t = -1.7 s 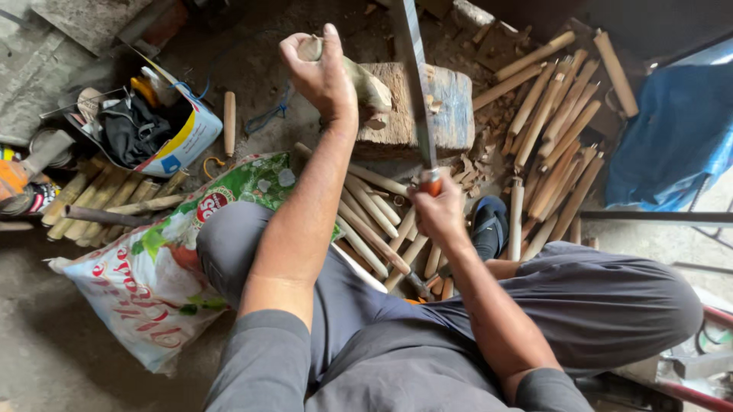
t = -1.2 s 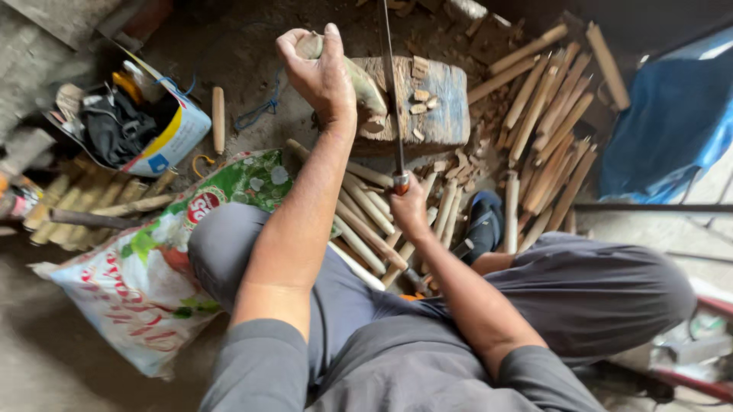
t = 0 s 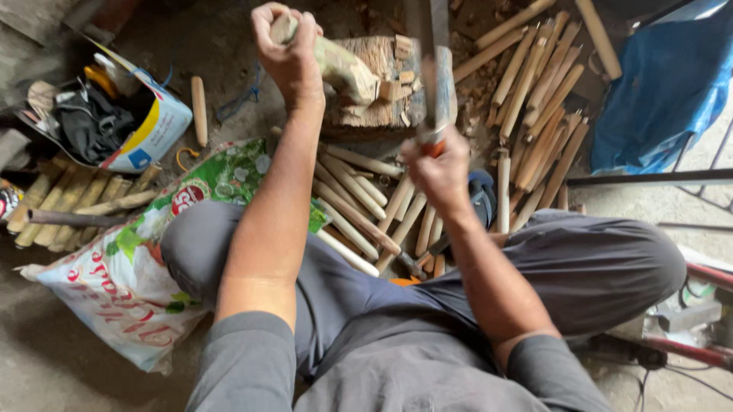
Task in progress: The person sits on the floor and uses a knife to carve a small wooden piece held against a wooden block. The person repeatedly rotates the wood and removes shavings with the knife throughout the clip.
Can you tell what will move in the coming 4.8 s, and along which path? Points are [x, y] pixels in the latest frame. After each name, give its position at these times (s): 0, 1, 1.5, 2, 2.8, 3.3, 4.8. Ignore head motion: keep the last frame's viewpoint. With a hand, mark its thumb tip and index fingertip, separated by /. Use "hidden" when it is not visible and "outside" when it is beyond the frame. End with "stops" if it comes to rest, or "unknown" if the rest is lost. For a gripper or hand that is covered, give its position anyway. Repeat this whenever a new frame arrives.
long knife with orange-red handle: [432, 69] [392, 88] [391, 95] [408, 92] [395, 99] [698, 104] [381, 83]
partly carved wooden piece with bark: [330, 61] [334, 53] [331, 52] [341, 50] [347, 70] [336, 64] [333, 107]
left hand: [305, 17]/[289, 19] [313, 19]/[299, 17] [307, 6]/[285, 9] [324, 13]/[307, 6] [323, 16]/[308, 19] [311, 9]/[294, 4] [332, 134]/[321, 82]
right hand: [408, 150]/[419, 150] [400, 166]/[401, 154] [390, 174]/[397, 167] [392, 164]/[406, 166] [388, 185]/[392, 178] [490, 103]/[490, 103] [391, 164]/[403, 163]

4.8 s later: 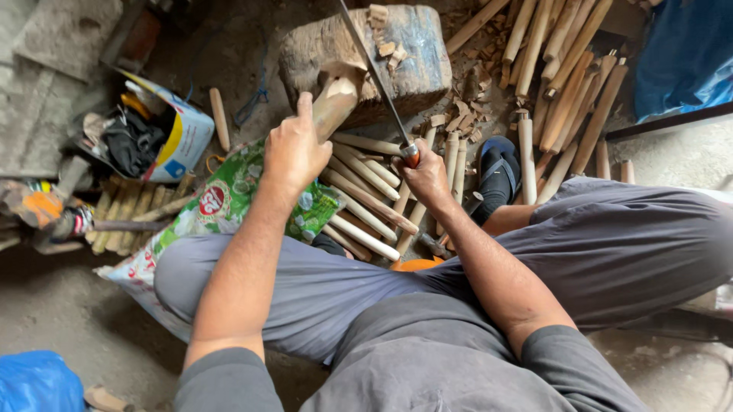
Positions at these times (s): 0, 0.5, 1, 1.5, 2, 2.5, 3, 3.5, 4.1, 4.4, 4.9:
long knife with orange-red handle: [377, 80] [602, 25] [391, 68] [688, 63] [383, 72] [541, 92] [427, 60] [387, 81] [671, 55] [385, 73] [442, 95]
partly carved wooden piece with bark: [325, 114] [330, 105] [324, 96] [335, 108] [328, 109] [332, 99] [331, 110] [328, 109] [329, 109] [325, 95] [327, 88]
left hand: [327, 141]/[309, 92] [315, 141]/[315, 90] [330, 137]/[318, 93] [314, 132]/[319, 92] [333, 136]/[311, 95] [334, 136]/[316, 101] [327, 136]/[314, 105] [322, 130]/[315, 102] [336, 136]/[319, 112] [326, 132]/[308, 92] [329, 130]/[311, 94]
right hand: [397, 162]/[409, 160] [501, 88]/[495, 98] [399, 164]/[404, 158] [468, 94]/[469, 92] [392, 163]/[400, 156] [427, 134]/[426, 132] [411, 131]/[421, 142] [390, 171]/[395, 164] [468, 90]/[467, 93] [383, 164]/[389, 155] [397, 132]/[401, 128]

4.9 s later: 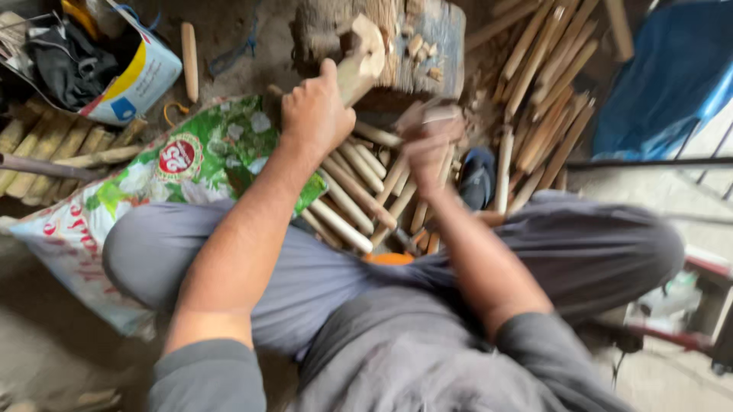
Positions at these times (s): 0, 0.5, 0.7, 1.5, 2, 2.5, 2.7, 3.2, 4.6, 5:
long knife with orange-red handle: [458, 105] [410, 67] [609, 67] [675, 120] [480, 76] [394, 88] [393, 75] [407, 77] [545, 57] [396, 77]
partly carved wooden piece with bark: [345, 78] [331, 79] [333, 88] [335, 101] [332, 105] [329, 99] [333, 107] [333, 107] [336, 55] [342, 78]
left hand: [339, 120]/[327, 80] [314, 119]/[315, 75] [317, 124]/[315, 83] [305, 119]/[317, 88] [308, 125]/[322, 83] [309, 129]/[315, 93] [324, 135]/[321, 97] [332, 132]/[326, 110] [335, 93]/[312, 49] [336, 95]/[323, 55]
right hand: [409, 134]/[413, 130] [401, 155]/[409, 147] [502, 108]/[506, 115] [485, 107]/[498, 93] [450, 131]/[449, 130] [386, 169]/[394, 166] [384, 161]/[396, 156] [393, 155]/[404, 150] [485, 113]/[491, 116] [395, 161]/[398, 154]

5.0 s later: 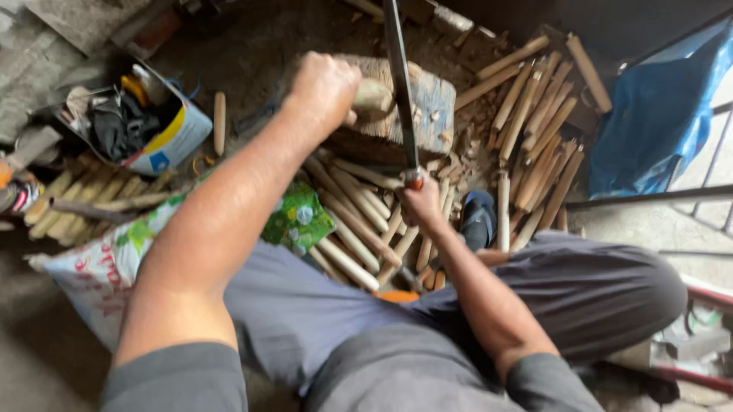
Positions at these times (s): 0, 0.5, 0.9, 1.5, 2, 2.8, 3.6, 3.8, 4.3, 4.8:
long knife with orange-red handle: [403, 97] [705, 115] [403, 99] [407, 107] [524, 87] [601, 74] [399, 88] [389, 92] [470, 86] [395, 97]
partly carved wooden piece with bark: [353, 94] [345, 87] [345, 86] [360, 107] [353, 94] [349, 86] [335, 79] [329, 89] [339, 95] [329, 88]
left hand: [346, 110]/[336, 73] [336, 110]/[327, 63] [342, 119]/[336, 73] [341, 127]/[339, 82] [344, 127]/[330, 84] [341, 121]/[332, 81] [340, 115]/[322, 82] [335, 104]/[317, 83] [311, 105]/[323, 84] [310, 114]/[314, 93]
right hand: [399, 177]/[402, 170] [500, 118]/[503, 112] [404, 184]/[410, 179] [406, 175]/[407, 170] [480, 142]/[480, 149] [501, 117]/[506, 131] [404, 174]/[413, 169] [403, 168]/[414, 166] [442, 148]/[446, 152] [398, 189]/[400, 185]

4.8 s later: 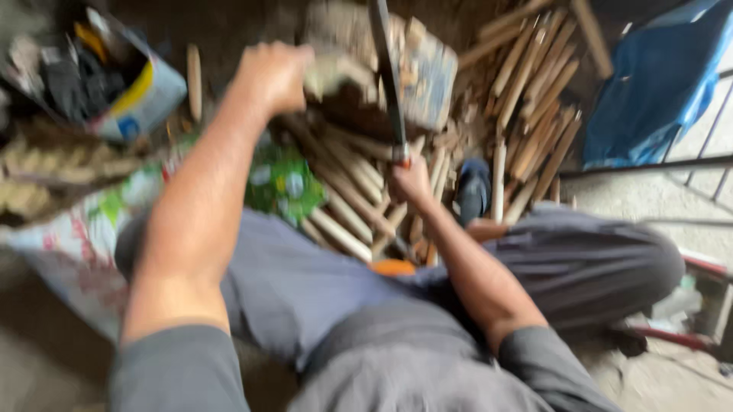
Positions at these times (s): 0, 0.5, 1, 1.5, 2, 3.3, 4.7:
long knife with orange-red handle: [389, 82] [563, 134] [450, 77] [405, 102] [547, 76] [399, 79] [391, 89]
partly carved wooden piece with bark: [322, 71] [334, 75] [332, 83] [323, 75] [329, 78] [330, 69] [324, 77]
left hand: [301, 98]/[305, 76] [305, 113]/[308, 84] [301, 99]/[308, 78] [300, 82]/[305, 65] [295, 82]/[303, 72] [299, 73]/[310, 62] [299, 82]/[309, 58]
right hand: [391, 178]/[393, 174] [435, 146]/[438, 134] [431, 151]/[434, 140] [390, 189]/[395, 185] [486, 122]/[494, 121] [394, 168]/[399, 155] [390, 175]/[398, 166]

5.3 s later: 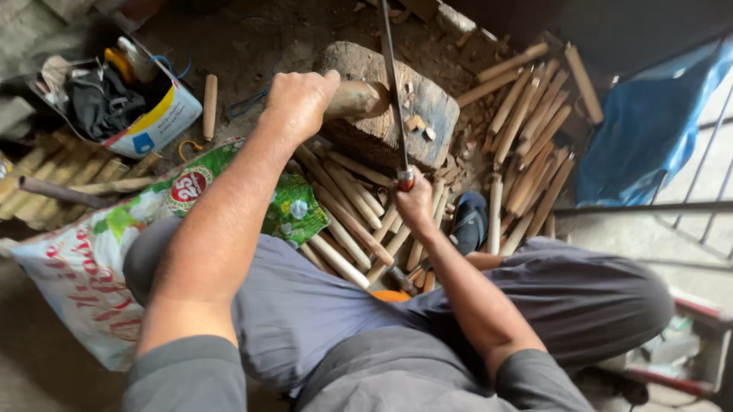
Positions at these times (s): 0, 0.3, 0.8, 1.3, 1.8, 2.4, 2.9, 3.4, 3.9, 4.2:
long knife with orange-red handle: [394, 97] [397, 88] [603, 112] [434, 79] [397, 104] [438, 114] [426, 74] [383, 78] [390, 90] [397, 90]
partly carved wooden piece with bark: [340, 100] [339, 86] [338, 96] [334, 94] [338, 108] [331, 77] [325, 95] [322, 79] [331, 110] [332, 108]
left hand: [310, 89]/[320, 75] [311, 91]/[320, 73] [316, 101]/[324, 86] [315, 102]/[323, 86] [315, 103]/[325, 88] [305, 104]/[313, 82] [299, 94]/[308, 81] [297, 93]/[303, 83] [300, 124]/[308, 95] [309, 127]/[316, 87]
right hand: [392, 178]/[393, 169] [391, 179]/[402, 176] [449, 139]/[451, 133] [423, 168]/[431, 164] [388, 192]/[392, 188] [412, 153]/[413, 143] [413, 144]/[425, 143] [379, 176]/[388, 169] [379, 176]/[387, 168] [384, 173]/[392, 167]

